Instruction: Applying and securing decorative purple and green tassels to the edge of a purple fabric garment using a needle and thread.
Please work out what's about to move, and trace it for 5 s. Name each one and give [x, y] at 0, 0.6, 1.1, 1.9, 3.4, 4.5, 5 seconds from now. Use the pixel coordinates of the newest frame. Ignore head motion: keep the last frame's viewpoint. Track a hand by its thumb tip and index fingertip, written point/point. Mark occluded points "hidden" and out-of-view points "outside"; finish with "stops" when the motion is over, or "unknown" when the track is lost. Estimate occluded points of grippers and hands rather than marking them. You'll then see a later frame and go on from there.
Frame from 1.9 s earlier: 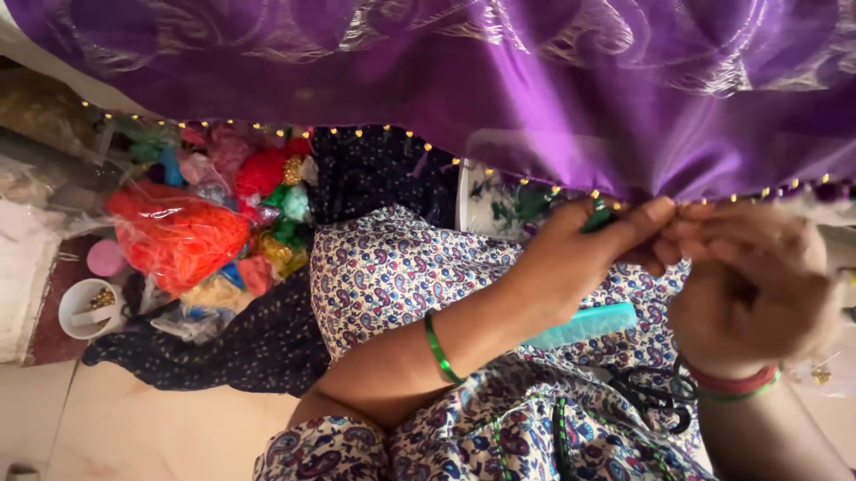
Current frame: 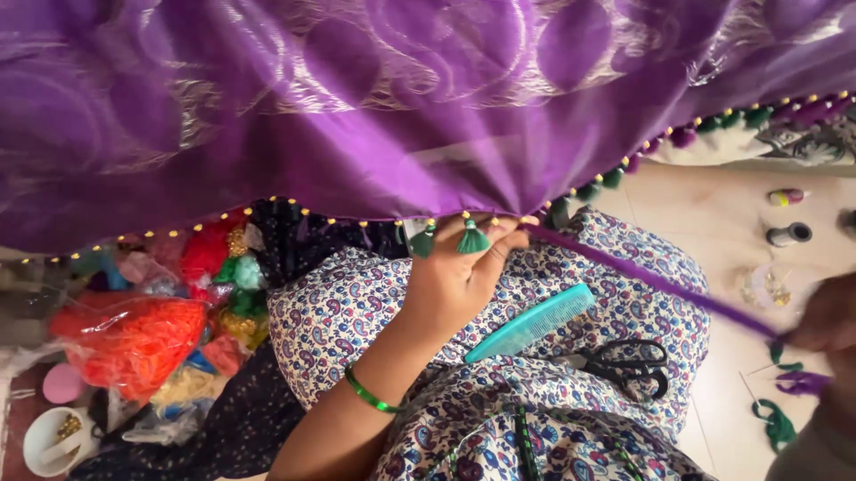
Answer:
purple embroidered fabric: [428, 100] [451, 88] [436, 80] [451, 81] [448, 72] [431, 75] [399, 100]
purple thread strand with needle: [655, 282] [504, 242] [510, 223] [494, 239] [496, 204] [516, 206] hidden
left hand: [516, 239]/[518, 226] [501, 230]/[518, 229] [496, 214]/[495, 203] [482, 221]/[493, 201] [500, 214]/[502, 207] [509, 220]/[513, 213] [509, 223]/[519, 221]
right hand: [788, 369]/[815, 361] [534, 244]/[523, 233] [524, 223]/[505, 234] [502, 248]/[491, 277] [532, 198]/[529, 192] [642, 53]/[647, 77] unknown

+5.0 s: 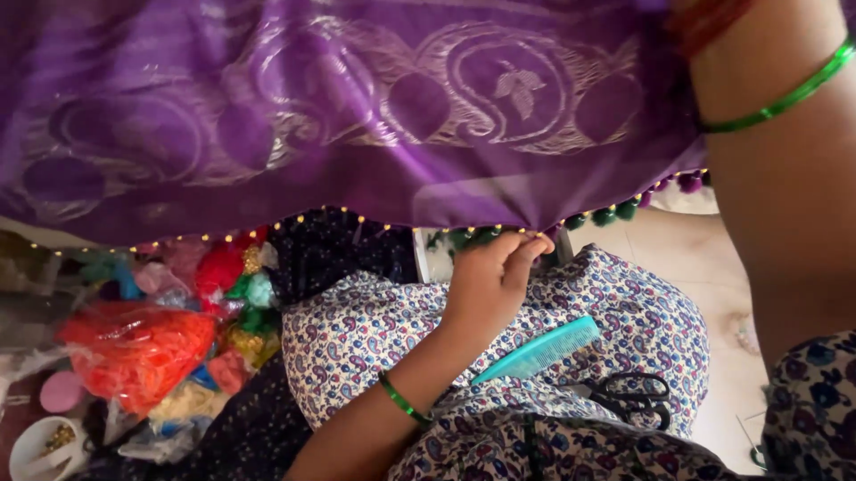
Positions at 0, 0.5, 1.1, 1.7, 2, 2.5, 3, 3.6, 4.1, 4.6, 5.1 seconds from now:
purple embroidered fabric: [441, 120] [458, 104] [499, 98] [464, 111] [444, 114] [427, 124] [441, 131] [434, 120] [416, 104] [427, 122] [454, 118]
purple thread strand with needle: hidden hidden [531, 261] [536, 266] [529, 262] [517, 256] [514, 266] hidden hidden [455, 229] [496, 248]
thin silver thread: hidden hidden hidden [497, 295] [470, 280] [532, 295] hidden hidden hidden [477, 242] [498, 255]
left hand: [536, 244]/[544, 243] [540, 248]/[546, 244] [515, 244]/[526, 241] [517, 250]/[530, 246] [514, 254]/[530, 247] [497, 237]/[513, 235] [505, 247]/[518, 246] [510, 264]/[515, 257] [483, 244]/[481, 225] [455, 233]/[454, 226] [491, 257]/[493, 251]

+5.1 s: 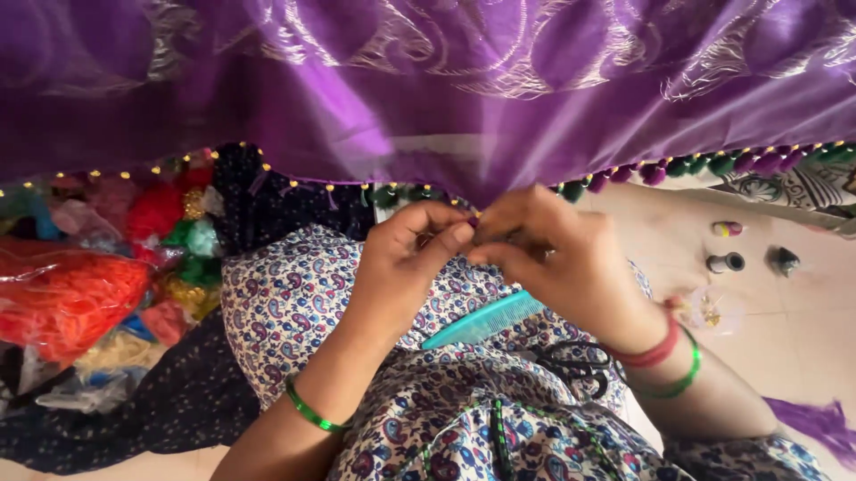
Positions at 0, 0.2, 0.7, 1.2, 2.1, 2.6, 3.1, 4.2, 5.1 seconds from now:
purple embroidered fabric: [435, 83] [422, 81] [434, 83] [435, 82] [421, 67] [444, 66] [455, 62] [455, 70] [454, 82]
thin silver thread: [474, 229] [480, 234] hidden hidden [486, 213] [480, 209] [475, 204] hidden [505, 223]
left hand: [467, 233]/[469, 227] [462, 239]/[462, 226] [457, 226]/[456, 216] [467, 232]/[470, 219] [466, 217]/[464, 208] [481, 219]/[471, 211] [464, 212]/[457, 206] [481, 238]/[480, 229] [494, 260]/[498, 251]
right hand: [493, 242]/[499, 216] [511, 239]/[502, 227] [463, 207]/[452, 195] [502, 236]/[486, 216] [491, 197]/[473, 185] [498, 211]/[491, 206] [496, 210]/[500, 201] [525, 232]/[501, 207] [533, 200]/[523, 196]

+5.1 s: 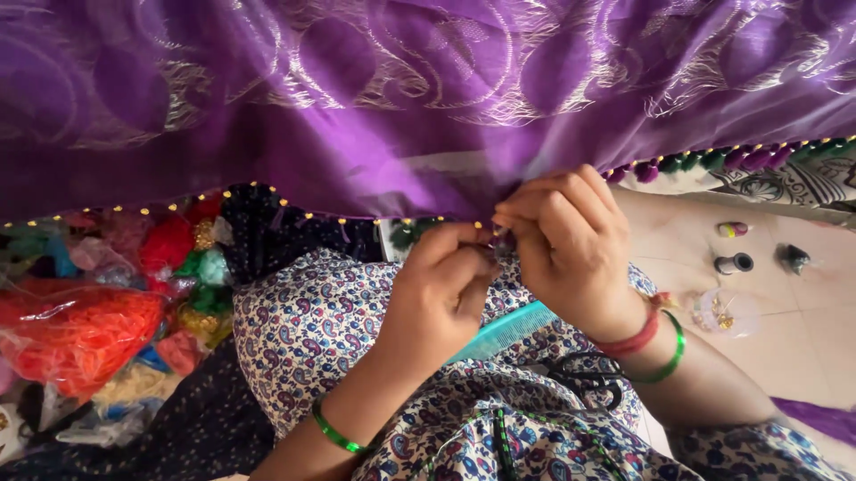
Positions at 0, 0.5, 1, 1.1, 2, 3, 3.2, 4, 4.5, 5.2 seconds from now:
purple embroidered fabric: [435, 104] [429, 105] [432, 103] [431, 102] [416, 97] [428, 93] stops
black-handled scissors: [579, 375] [579, 375] [579, 375] [579, 375] [579, 375] [579, 375] [579, 375] hidden hidden [579, 406]
purple thread strand with needle: hidden hidden [473, 252] hidden hidden hidden [481, 270] [477, 273] hidden hidden
thin silver thread: [495, 238] [487, 238] [479, 238] [480, 235] hidden [482, 240] [525, 239] [478, 254] [470, 233] [458, 214]
left hand: [489, 274]/[491, 265] [473, 258]/[478, 232] [462, 234]/[455, 238] [457, 225]/[454, 233] [473, 247]/[472, 241] [480, 259]/[474, 255] [483, 262]/[477, 258] [443, 231]/[444, 235] [470, 255]/[467, 247] [461, 238]/[455, 237]
right hand: [521, 214]/[509, 211] [501, 260]/[500, 250] [528, 251]/[495, 233] [530, 252]/[494, 239] [499, 236]/[491, 204] [509, 254]/[504, 240] [570, 223]/[570, 213] [516, 251]/[526, 257] [489, 271]/[489, 265] [625, 446]/[599, 414]

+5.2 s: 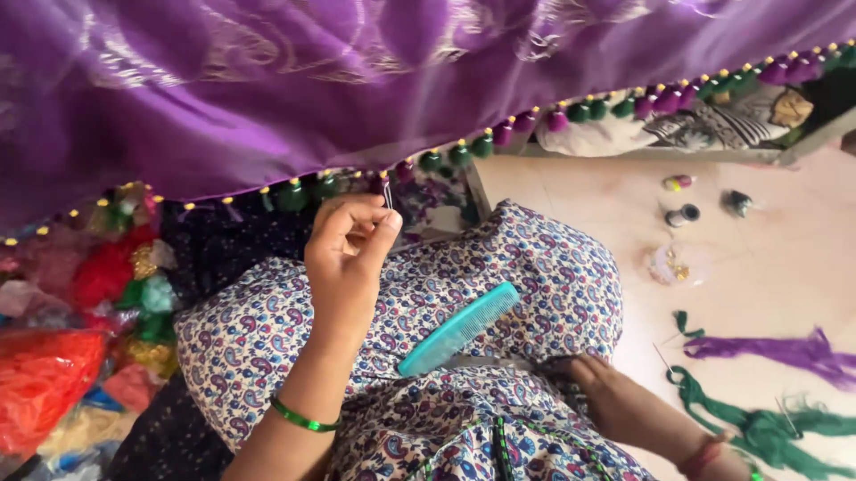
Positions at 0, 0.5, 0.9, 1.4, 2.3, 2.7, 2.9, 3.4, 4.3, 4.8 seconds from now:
purple embroidered fabric: [374, 77] [342, 72] [314, 75] [306, 81] [327, 80] [328, 88] [330, 81] [330, 81] [330, 81] [347, 85]
black-handled scissors: [542, 369] [555, 290] [503, 258] [491, 252] [493, 198] [469, 195] [480, 200] [492, 329] [524, 332] [524, 332]
purple thread strand with needle: hidden [385, 241] hidden hidden [390, 201] [394, 186] [377, 226] [344, 301] [408, 203] hidden
thin silver thread: [388, 196] [368, 177] [358, 186] [343, 192] hidden hidden hidden hidden hidden hidden
left hand: [394, 222]/[388, 222] [372, 196]/[365, 196] [353, 201]/[345, 205] [338, 205]/[331, 206] [380, 191]/[393, 188] [383, 199]/[391, 192] [383, 201]/[393, 196] [338, 315]/[355, 318] [351, 224]/[341, 203] [369, 168]/[402, 172]
right hand: [586, 400]/[560, 374] [579, 356]/[578, 344] [544, 319]/[540, 299] [537, 308]/[540, 298] [541, 269]/[554, 207] [522, 263]/[539, 205] [536, 261]/[564, 221] [549, 355]/[547, 328] [459, 196]/[457, 190] [499, 184]/[512, 179]

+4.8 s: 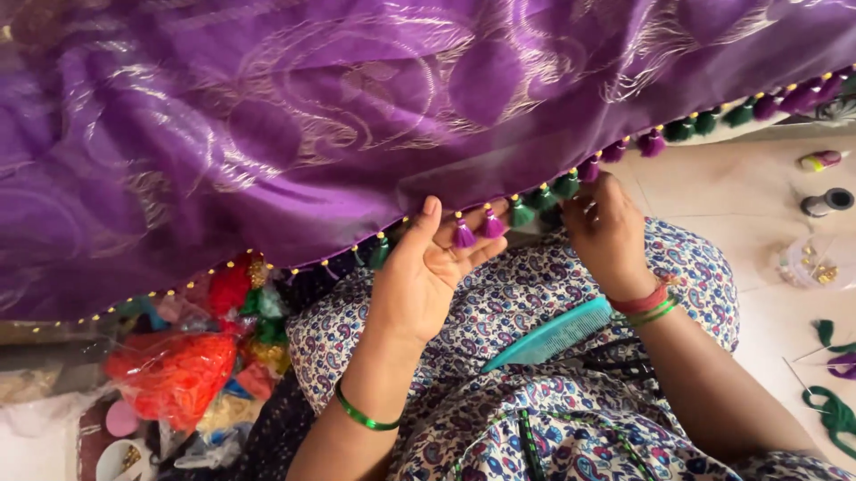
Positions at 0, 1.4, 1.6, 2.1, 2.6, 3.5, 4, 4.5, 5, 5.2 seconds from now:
purple embroidered fabric: [408, 114] [404, 118] [406, 120] [411, 130] [410, 128] [404, 117] [411, 114] [412, 111] [410, 115] [409, 118]
purple thread strand with needle: hidden [494, 244] [480, 258] [478, 260] [477, 263] [480, 291] [484, 281] [518, 239] [512, 227] [587, 163]
left hand: [431, 202]/[464, 203] [441, 229]/[438, 228] [454, 248]/[452, 242] [471, 277]/[472, 278] [472, 282]/[470, 278] [491, 243]/[500, 224] [479, 238]/[493, 230] [497, 244]/[521, 259] [491, 249]/[511, 271] [490, 251]/[502, 268]
right hand: [568, 200]/[583, 195] [528, 248]/[529, 236] [511, 257]/[501, 239] [517, 254]/[485, 241] [505, 263]/[488, 245] [509, 264]/[524, 258] [514, 241]/[526, 241] [540, 221]/[551, 220] [537, 190]/[565, 189] [642, 108]/[671, 110]

